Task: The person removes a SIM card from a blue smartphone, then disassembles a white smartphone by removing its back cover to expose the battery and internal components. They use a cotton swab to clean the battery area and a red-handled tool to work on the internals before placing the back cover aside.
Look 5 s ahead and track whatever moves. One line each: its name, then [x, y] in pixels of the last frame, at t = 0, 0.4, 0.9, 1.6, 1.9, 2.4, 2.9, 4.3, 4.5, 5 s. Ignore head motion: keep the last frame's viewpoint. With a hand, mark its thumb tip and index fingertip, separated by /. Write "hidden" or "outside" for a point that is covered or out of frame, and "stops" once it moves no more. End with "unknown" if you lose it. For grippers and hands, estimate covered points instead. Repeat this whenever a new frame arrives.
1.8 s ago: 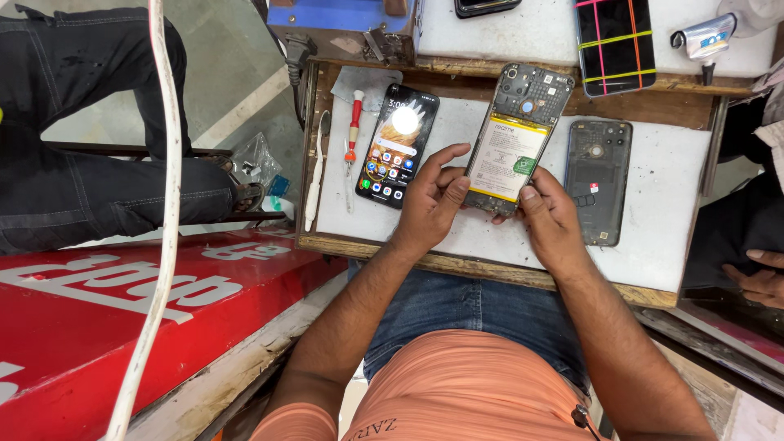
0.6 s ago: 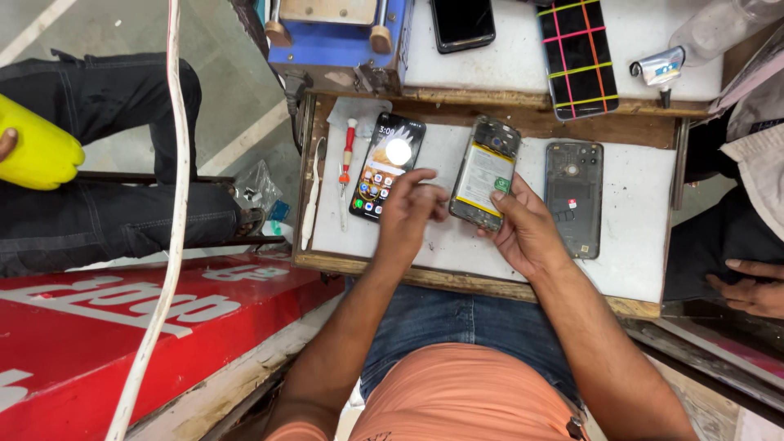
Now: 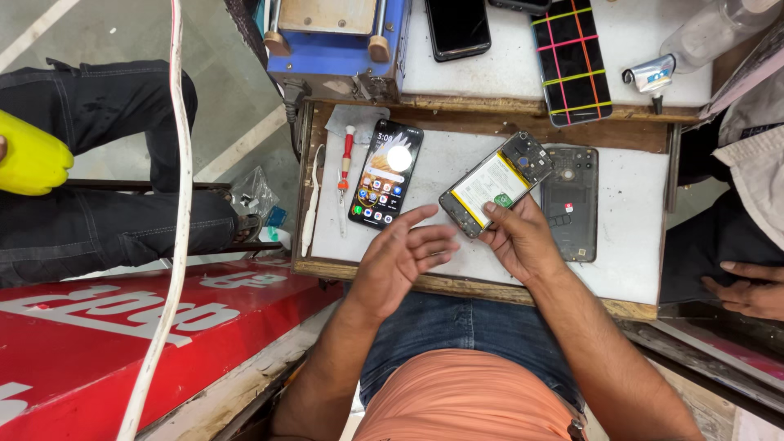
opened smartphone with exposed battery: [496, 184] [492, 184] [489, 185] [490, 183] [491, 183] [466, 181] [445, 192] [446, 200] [446, 200] [457, 195]
left hand: [402, 226]/[435, 211] [406, 221]/[377, 178] [390, 192]/[353, 147] [404, 180]/[382, 144] [425, 230]/[425, 208] [310, 216]/[359, 186] [324, 215]/[358, 192] [307, 198]/[344, 170] [313, 197]/[347, 172] [456, 223]/[452, 170]
right hand: [489, 206]/[488, 185] [488, 207]/[488, 180] [484, 208]/[486, 183] [488, 206]/[487, 181] [494, 202]/[488, 181] [445, 204]/[448, 183] [435, 208]/[427, 195] [639, 214]/[591, 182] [649, 214]/[630, 210] [765, 217]/[730, 228]

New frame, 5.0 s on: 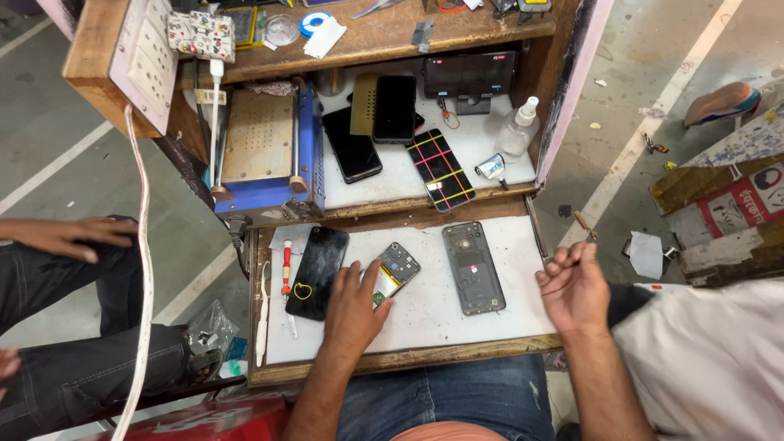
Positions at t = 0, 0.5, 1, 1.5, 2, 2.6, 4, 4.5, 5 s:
opened smartphone with exposed battery: [385, 278] [397, 267] [386, 274] stops
white toothbrush: [262, 314] [262, 314] [262, 314] [262, 314] [262, 314] [261, 285] [236, 282] [420, 380] [392, 336]
left hand: [390, 302]/[374, 259] [405, 292]/[387, 250] [302, 309]/[329, 286] [320, 305]/[338, 287] [327, 300]/[340, 284] [259, 289]/[254, 279] [247, 284]/[238, 271] [418, 368]/[433, 360] [382, 355]/[390, 343]
right hand: [593, 244]/[577, 257] [538, 265]/[520, 252] [401, 344]/[384, 304] [407, 319]/[389, 307] [411, 397]/[395, 389] [409, 379]/[405, 360] [406, 410]/[396, 389] [421, 324]/[407, 303] [404, 310]/[374, 284]

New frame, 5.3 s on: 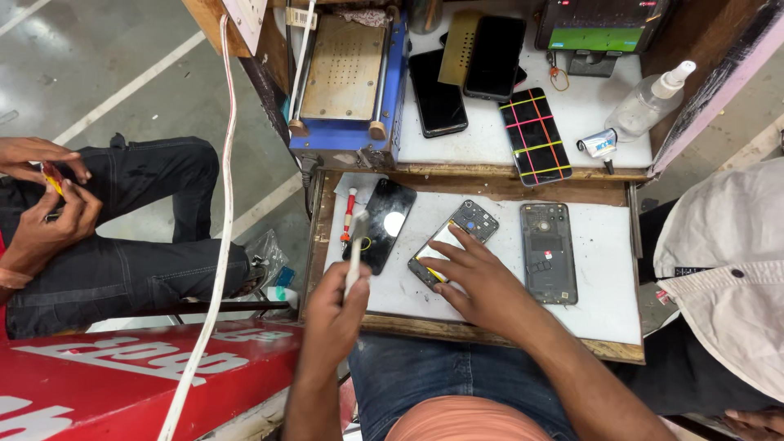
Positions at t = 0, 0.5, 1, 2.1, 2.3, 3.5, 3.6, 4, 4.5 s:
opened smartphone with exposed battery: [453, 244] [453, 244] [453, 244] [453, 244] [453, 244] [463, 235] [464, 234] [454, 231] [388, 238]
white toothbrush: [353, 263] [406, 253] [322, 258] [397, 287] [390, 292] [380, 259] [376, 261] [383, 272] [324, 275]
left hand: [365, 281]/[370, 274] [424, 276]/[403, 243] [361, 262]/[366, 245] [415, 283]/[421, 258] [415, 291]/[419, 264] [381, 267]/[394, 254] [375, 268]/[393, 258] [380, 283]/[398, 271] [316, 269]/[329, 259]
right hand: [439, 292]/[425, 260] [476, 294]/[460, 274] [526, 280]/[528, 231] [485, 276]/[448, 265] [491, 283]/[454, 269] [468, 269]/[421, 246] [460, 266]/[411, 244] [465, 260]/[451, 202] [406, 263]/[395, 213]

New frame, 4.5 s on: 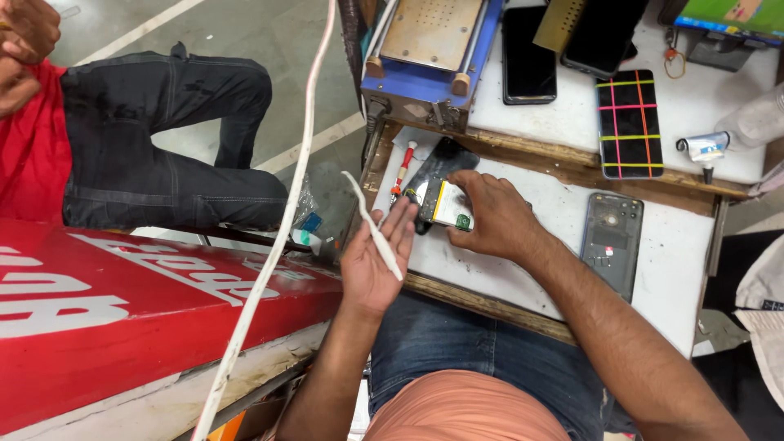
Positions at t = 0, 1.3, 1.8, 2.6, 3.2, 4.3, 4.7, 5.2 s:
opened smartphone with exposed battery: [446, 203] [544, 228] [549, 240] [557, 236] [560, 236] [558, 244] [564, 233] [574, 233]
white toothbrush: [372, 227] [468, 210] [485, 219] [501, 256] [511, 265] [486, 244] [502, 256] [509, 242]
left hand: [365, 219]/[380, 212] [473, 237]/[487, 213] [485, 243]/[499, 220] [495, 260]/[510, 240] [497, 268]/[512, 248] [480, 266]/[496, 247] [485, 267]/[502, 245] [495, 266]/[512, 246]
right hand: [456, 233]/[457, 178] [531, 234]/[522, 193] [531, 247]/[529, 201] [540, 243]/[533, 200] [532, 243]/[531, 203] [537, 245]/[528, 203] [544, 237]/[537, 199] [555, 242]/[554, 198]

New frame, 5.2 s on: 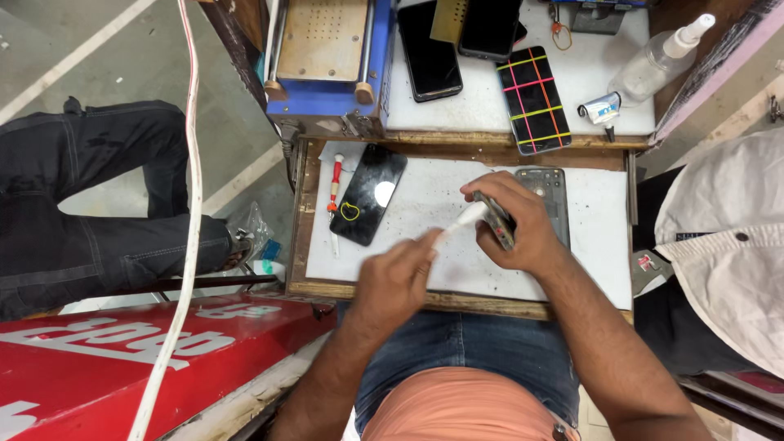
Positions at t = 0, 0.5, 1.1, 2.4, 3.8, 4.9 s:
opened smartphone with exposed battery: [494, 219] [478, 210] [463, 227] [461, 235] [482, 228] [478, 240]
white toothbrush: [441, 239] [428, 267] [402, 254] [402, 267] [427, 258] [298, 217]
left hand: [433, 265]/[444, 243] [423, 287]/[428, 257] [400, 283]/[400, 235] [399, 292]/[398, 245] [426, 267]/[428, 252] [303, 230]/[289, 205]
right hand: [486, 229]/[472, 188] [469, 226]/[462, 175] [412, 258]/[429, 194] [424, 253]/[433, 204] [458, 264]/[474, 189] [451, 270]/[478, 199]

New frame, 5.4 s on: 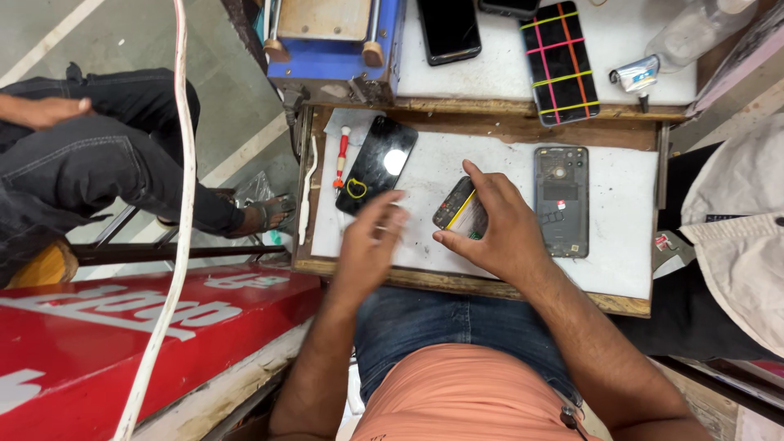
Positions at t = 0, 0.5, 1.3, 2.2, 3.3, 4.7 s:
opened smartphone with exposed battery: [461, 207] [448, 183] [472, 179] [467, 190] stops
red-handled screwdriver: [341, 160] [341, 160] [341, 160] [341, 160] [443, 155] hidden
grey phone back cover: [561, 201] [561, 201] [561, 201] [561, 201] [542, 195] [544, 194]
left hand: [400, 218]/[400, 195] [422, 220]/[407, 189] [464, 241]/[451, 194] [467, 243]/[457, 205] [451, 157]/[442, 122] [469, 161]/[491, 135]
right hand: [437, 240]/[467, 161] [486, 227]/[497, 181] [485, 235]/[500, 187] [477, 253]/[482, 209] [502, 248]/[518, 206] [453, 277]/[444, 253]

